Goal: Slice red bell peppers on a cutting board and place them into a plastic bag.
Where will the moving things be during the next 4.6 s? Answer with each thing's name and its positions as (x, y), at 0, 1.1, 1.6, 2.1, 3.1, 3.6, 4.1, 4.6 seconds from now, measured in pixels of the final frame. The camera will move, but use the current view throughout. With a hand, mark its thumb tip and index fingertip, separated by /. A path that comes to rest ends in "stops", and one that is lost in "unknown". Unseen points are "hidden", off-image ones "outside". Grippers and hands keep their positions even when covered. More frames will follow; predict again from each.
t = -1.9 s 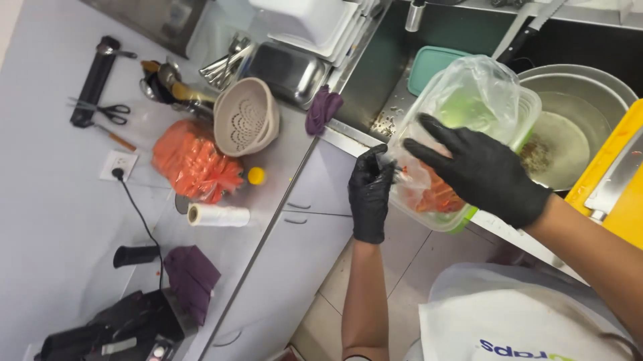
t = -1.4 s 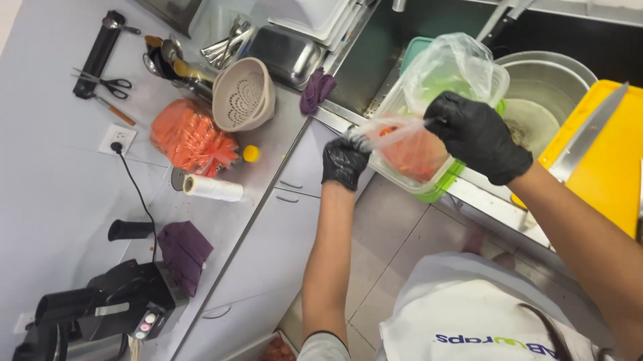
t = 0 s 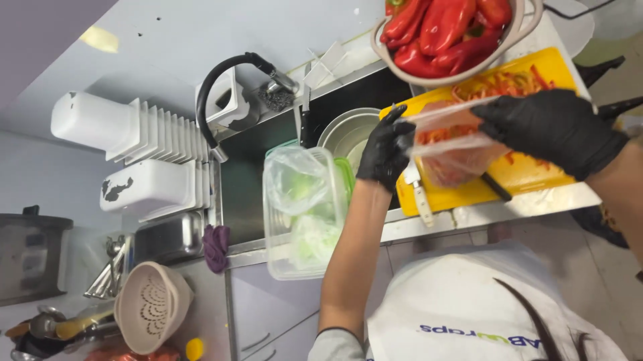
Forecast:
clear plastic bag of pepper strips: (454, 145) (474, 158) (469, 157) (468, 160) (463, 160) (451, 178) (457, 162) (440, 147)
sliced red pepper strips: (497, 100) (491, 111) (489, 113) (518, 103) (488, 112) (450, 145) (466, 141) (481, 131)
left hand: (404, 121)/(404, 106) (417, 154)/(422, 153) (412, 157)/(417, 156) (409, 160)/(416, 156) (419, 136)/(429, 133) (416, 136)/(427, 126) (438, 130)/(434, 120) (460, 152)/(454, 152)
right hand: (491, 127)/(483, 121) (501, 136)/(516, 97) (514, 130)/(524, 107) (536, 117)/(543, 101) (491, 131)/(499, 108) (454, 163)/(449, 139) (442, 167)/(439, 156) (437, 132)/(432, 122)

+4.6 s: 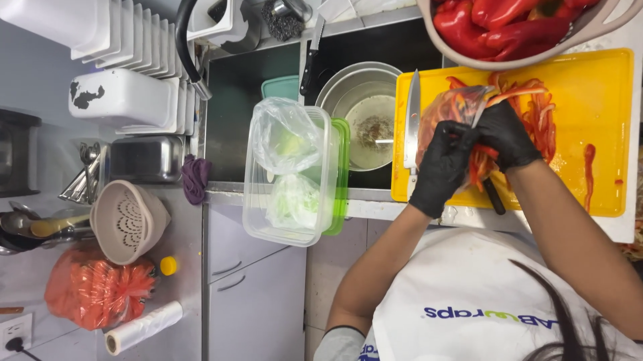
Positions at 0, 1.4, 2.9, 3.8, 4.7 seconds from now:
clear plastic bag of pepper strips: (454, 125) (451, 146) (459, 143) (481, 140) (474, 213)
sliced red pepper strips: (507, 120) (521, 117) (521, 117) (511, 100) (511, 116)
left hand: (475, 140)/(468, 138) (403, 103)/(410, 86) (390, 132)/(397, 129) (431, 135)/(445, 128) (420, 261)/(437, 256)
right hand: (457, 109)/(454, 95) (433, 139)/(430, 139) (582, 171)/(589, 166) (505, 151)/(532, 102) (471, 135)/(475, 96)

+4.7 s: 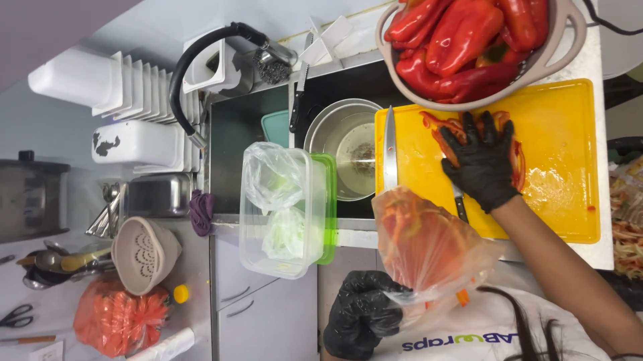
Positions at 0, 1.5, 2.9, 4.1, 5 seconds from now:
clear plastic bag of pepper strips: (430, 251) (447, 218) (443, 188) (428, 189) (421, 184)
sliced red pepper strips: (480, 145) (496, 138) (463, 152) (464, 175) (439, 152)
left hand: (380, 299)/(398, 293) (403, 216)/(419, 209) (413, 146)/(410, 120) (393, 175)/(403, 156) (385, 162)/(397, 139)
right hand: (445, 164)/(444, 128) (486, 159)/(490, 131) (466, 197)/(454, 162) (424, 146)/(416, 146) (415, 158)/(420, 136)

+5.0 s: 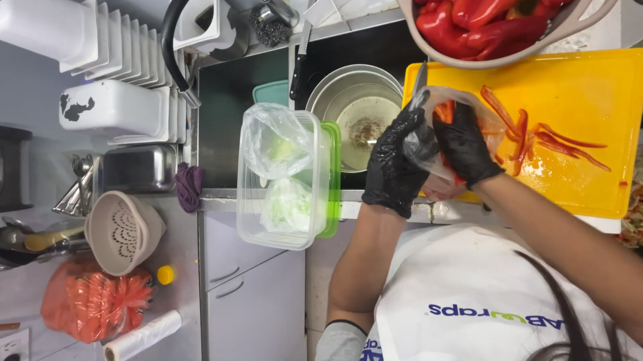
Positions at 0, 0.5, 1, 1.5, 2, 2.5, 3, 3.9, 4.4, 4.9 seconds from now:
clear plastic bag of pepper strips: (452, 142) (444, 146) (452, 144) (460, 146) (473, 139) (480, 139) (482, 143) (482, 143) (474, 144) (464, 144)
sliced red pepper strips: (452, 120) (441, 131) (537, 131) (537, 131) (537, 131) (553, 124) (542, 124) (539, 119) (558, 116) (553, 126)
left hand: (415, 117)/(426, 94) (410, 119)/(419, 96) (408, 124)/(417, 95) (437, 128)/(441, 104) (399, 130)/(405, 113) (404, 127)/(415, 108) (412, 132)/(419, 110) (418, 128)/(425, 110) (415, 123)/(423, 111) (400, 119)/(416, 102)
right hand: (437, 121)/(442, 98) (444, 131)/(435, 119) (492, 181)/(489, 142) (440, 150)/(437, 149) (550, 146)/(555, 106) (538, 132)/(535, 110) (526, 106)/(525, 96) (517, 96)/(519, 88) (568, 114)/(586, 99) (548, 134)/(554, 101)

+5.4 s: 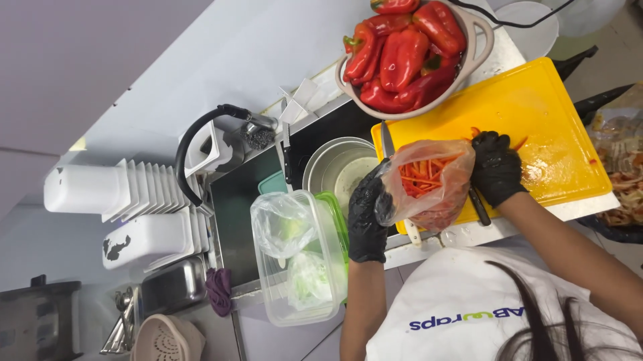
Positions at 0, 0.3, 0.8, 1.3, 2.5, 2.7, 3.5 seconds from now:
clear plastic bag of pepper strips: (429, 183) (428, 189) (426, 187) (425, 194) (422, 189) (421, 192) (446, 152)
sliced red pepper strips: (492, 145) (485, 146) (471, 123) (427, 169) (413, 172) (415, 178) hidden
left hand: (375, 183)/(385, 167) (378, 184)/(385, 170) (383, 169)/(392, 151) (390, 154)/(394, 136) (364, 162)/(368, 142) (363, 170)/(368, 152) (394, 109)/(401, 87)
right hand: (473, 156)/(481, 144) (484, 151)/(490, 144) (467, 111)/(463, 107) (397, 158)/(392, 159) (463, 155)/(465, 146) (471, 154)/(470, 146) (510, 135)/(506, 137)

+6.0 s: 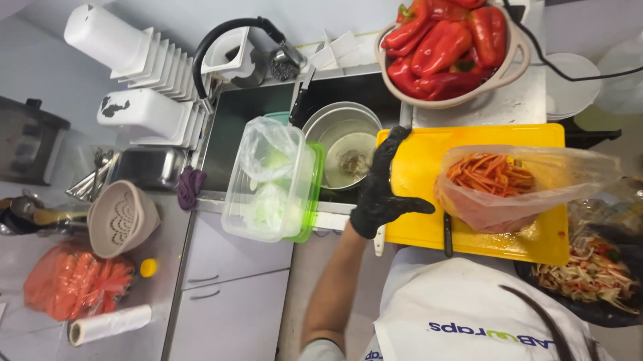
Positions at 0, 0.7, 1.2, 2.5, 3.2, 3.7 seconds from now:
clear plastic bag of pepper strips: (499, 188) (489, 201) (485, 199) (498, 197) (492, 194) (489, 195)
left hand: (440, 198)/(421, 149) (439, 168)/(445, 174) (439, 163)/(440, 168) (485, 182)/(484, 176) (489, 181)/(489, 175) (484, 172)/(482, 169)
right hand: (566, 233)/(601, 185) (519, 197)/(522, 172) (547, 174)/(527, 182) (525, 173)/(515, 167) (495, 189)/(491, 174) (495, 188)/(492, 169)

